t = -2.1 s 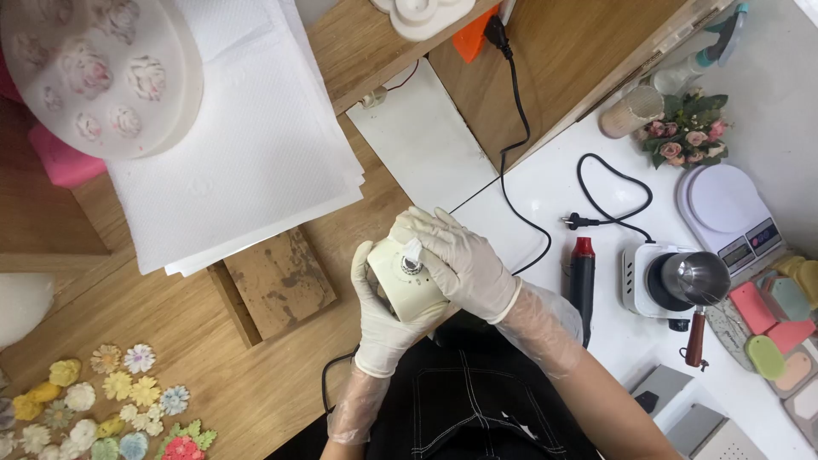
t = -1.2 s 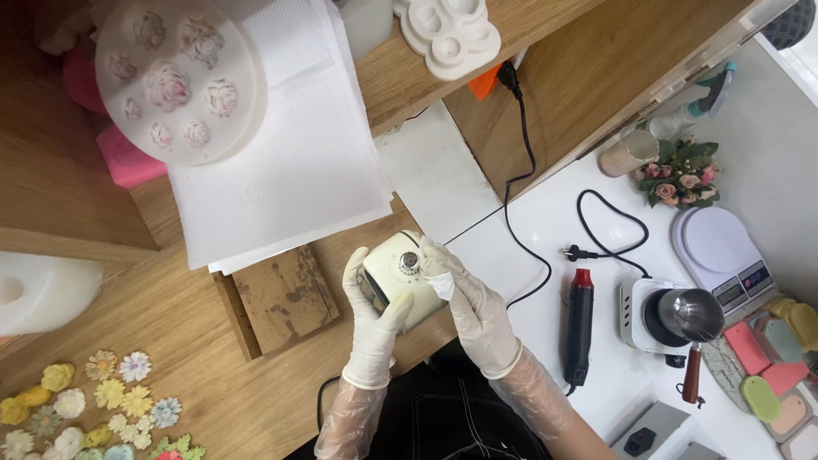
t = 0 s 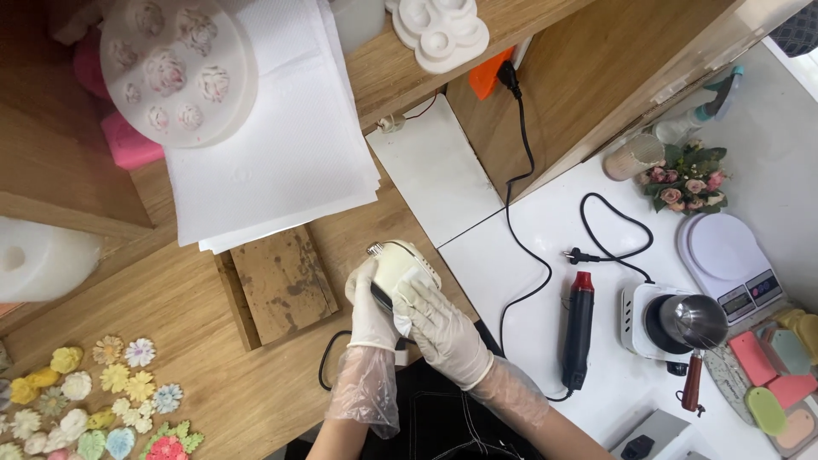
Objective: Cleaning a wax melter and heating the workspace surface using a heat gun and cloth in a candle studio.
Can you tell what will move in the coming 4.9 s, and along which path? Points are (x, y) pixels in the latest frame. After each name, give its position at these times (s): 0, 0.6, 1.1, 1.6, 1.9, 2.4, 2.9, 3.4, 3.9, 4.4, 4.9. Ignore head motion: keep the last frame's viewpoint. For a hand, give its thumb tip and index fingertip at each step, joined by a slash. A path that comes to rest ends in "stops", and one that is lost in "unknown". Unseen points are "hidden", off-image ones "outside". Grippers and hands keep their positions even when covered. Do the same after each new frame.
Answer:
cream electric wax melter: (400, 276) (414, 285) (400, 274) (405, 266) (395, 270) (406, 271) (394, 266) (398, 292) (392, 288) (389, 267) (397, 276)
small white wiping tissue: (404, 313) (407, 276) (423, 280) (407, 303) (430, 305) (412, 265) (436, 228) (434, 235) (434, 257) (381, 296) (439, 232)
left hand: (371, 263)/(370, 264) (393, 265)/(387, 268) (385, 269)/(365, 256) (445, 301)/(372, 246) (432, 305)/(364, 249) (414, 301)/(382, 256) (382, 320)/(390, 258) (354, 315)/(384, 274) (333, 294)/(387, 250) (356, 274)/(383, 255) (409, 288)/(352, 240)
right hand: (412, 322)/(396, 296) (416, 275)/(408, 247) (430, 279)/(422, 249) (418, 304)/(403, 279) (432, 302)/(419, 276) (425, 268)/(410, 245) (439, 244)/(426, 232) (442, 262)/(427, 252) (445, 271)/(434, 237) (394, 320)/(376, 292) (449, 247)/(440, 224)

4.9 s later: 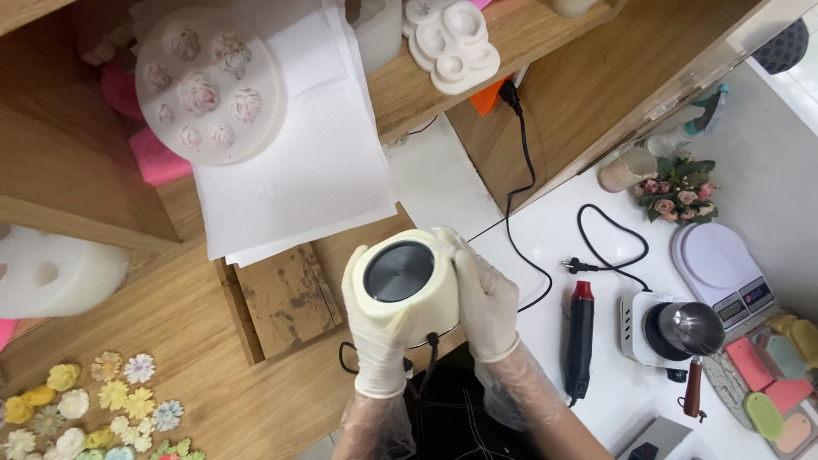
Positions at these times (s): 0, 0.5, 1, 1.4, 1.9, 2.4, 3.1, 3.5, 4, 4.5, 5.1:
cream electric wax melter: (408, 286) (411, 288) (403, 290) (427, 300) (420, 298) (441, 305) (443, 297) (413, 284) (396, 282) stops
small white wiping tissue: (447, 243) (429, 246) (400, 292) (447, 246) (530, 313) hidden hidden hidden hidden hidden hidden
black heat gun with red nozzle: (580, 339) (580, 339) (580, 339) (580, 339) (580, 339) (580, 339) (589, 328) (577, 334) (635, 331) (497, 325) (469, 308)
left hand: (423, 298)/(362, 252) (400, 301)/(375, 250) (392, 294)/(403, 281) (373, 290)/(406, 276) (367, 286)/(409, 281) (406, 285)/(418, 288) (431, 293)/(424, 264) (407, 275)/(399, 263) (389, 268)/(371, 267) (401, 267)/(371, 259) (398, 272)/(368, 259)
right hand: (458, 257)/(447, 235) (456, 251)/(438, 228) (427, 305)/(406, 282) (469, 253)/(449, 249) (531, 285)/(536, 304) (596, 354)/(614, 359) (581, 355)/(578, 334) (610, 374)/(573, 342) (638, 357)/(644, 334) (511, 387)/(493, 366) (481, 363)/(466, 346)

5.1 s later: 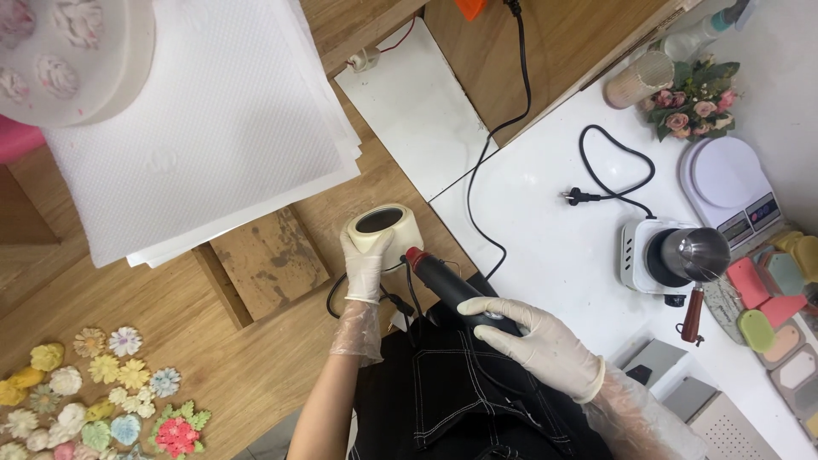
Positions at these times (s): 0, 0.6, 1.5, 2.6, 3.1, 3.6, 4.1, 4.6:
black heat gun with red nozzle: (460, 294) (453, 295) (455, 289) (448, 270) (464, 269) (476, 261) (551, 259) (603, 263)
right hand: (478, 335)/(462, 316) (473, 325)/(454, 309) (475, 316)/(458, 300) (473, 287)/(452, 278) (486, 270)/(464, 262) (494, 272)/(473, 262) (594, 274)/(558, 254) (642, 285)/(606, 261)

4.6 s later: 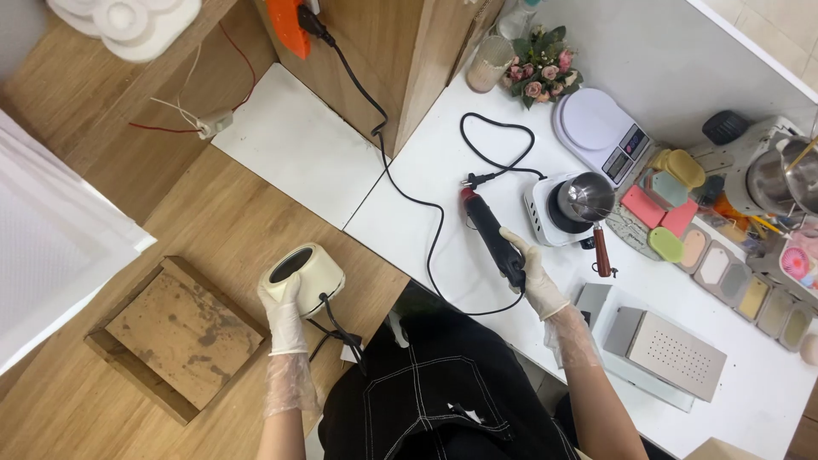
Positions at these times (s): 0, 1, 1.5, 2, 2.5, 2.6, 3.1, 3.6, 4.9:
cream electric wax melter: (304, 280) (299, 279) (295, 277) (289, 283) (289, 289) (285, 289) (283, 299) (278, 304) (267, 281)
small white wiping tissue: hidden (316, 247) (301, 253) (293, 253) hidden hidden hidden hidden hidden
black heat gun with red nozzle: (493, 236) (484, 252) stops
left hand: (295, 277)/(270, 270) (290, 278)/(266, 273) (290, 277)/(263, 274) (282, 280)/(256, 278) (286, 283)/(249, 284) (285, 284)/(252, 284) (286, 291)/(247, 296) (284, 300)/(244, 297) (260, 267)/(227, 283)
right hand: (529, 247)/(502, 232) (313, 250)/(311, 237) (304, 259)/(292, 242) (296, 257)/(287, 245) (293, 286)/(286, 271) (287, 274)/(283, 261) (294, 295)/(290, 275) (294, 303)/(294, 280) (284, 262)/(278, 244)

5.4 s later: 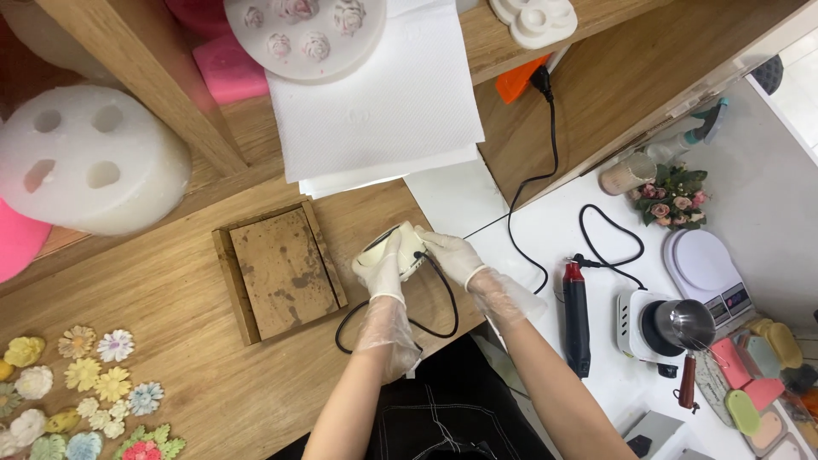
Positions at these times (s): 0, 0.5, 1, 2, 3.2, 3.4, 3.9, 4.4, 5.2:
cream electric wax melter: (394, 253) (381, 258) (389, 262) (400, 271) (412, 265) (411, 265) (410, 263) (410, 265) (417, 256)
left hand: (401, 235)/(357, 255) (398, 230)/(356, 261) (397, 252)/(353, 260) (399, 270)/(377, 270) (373, 269)/(372, 273) (373, 269)/(375, 276) (374, 271)/(376, 277) (365, 255)/(394, 269) (453, 279)/(372, 236)
right hand: (425, 239)/(416, 229) (409, 260)/(396, 240) (418, 297)/(402, 275) (428, 269)/(417, 244) (406, 299)/(386, 270) (397, 310)/(377, 284) (384, 306)/(368, 279) (447, 266)/(439, 251) (462, 242)/(460, 220)

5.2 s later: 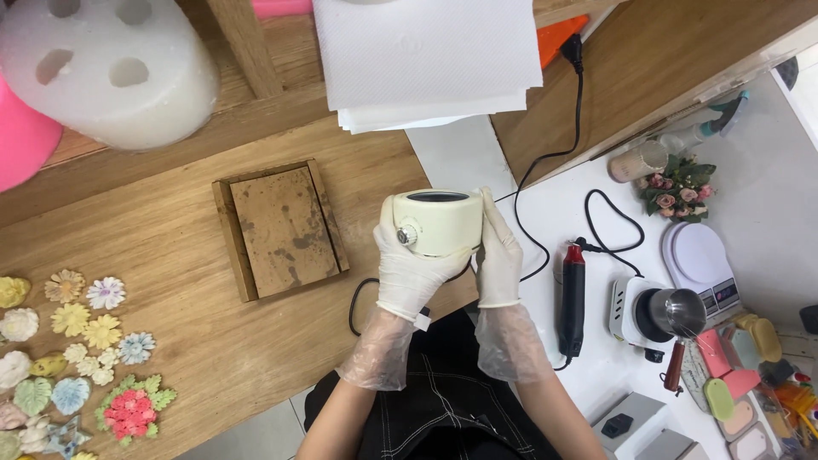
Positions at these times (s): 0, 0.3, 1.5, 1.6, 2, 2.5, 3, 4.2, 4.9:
cream electric wax melter: (437, 224) (425, 225) (419, 232) (424, 233) (428, 260) (434, 295) (441, 285) (374, 321) (388, 345)
small white wiping tissue: hidden (453, 223) (474, 220) (474, 212) (455, 220) hidden hidden (486, 301) hidden
left hand: (473, 250)/(393, 200) (455, 248)/(386, 204) (426, 264)/(394, 213) (430, 268)/(397, 214) (378, 248)/(409, 243) (387, 254)/(438, 275) (402, 259)/(448, 269) (349, 343)/(351, 325) (351, 346)/(384, 293)
right hand: (482, 215)/(481, 193) (449, 249)/(448, 218) (460, 259)/(466, 222) (476, 238)/(470, 207) (473, 235)/(454, 216) (450, 251)/(428, 243) (437, 346)/(418, 327) (504, 333)/(475, 323) (470, 301)/(441, 281)

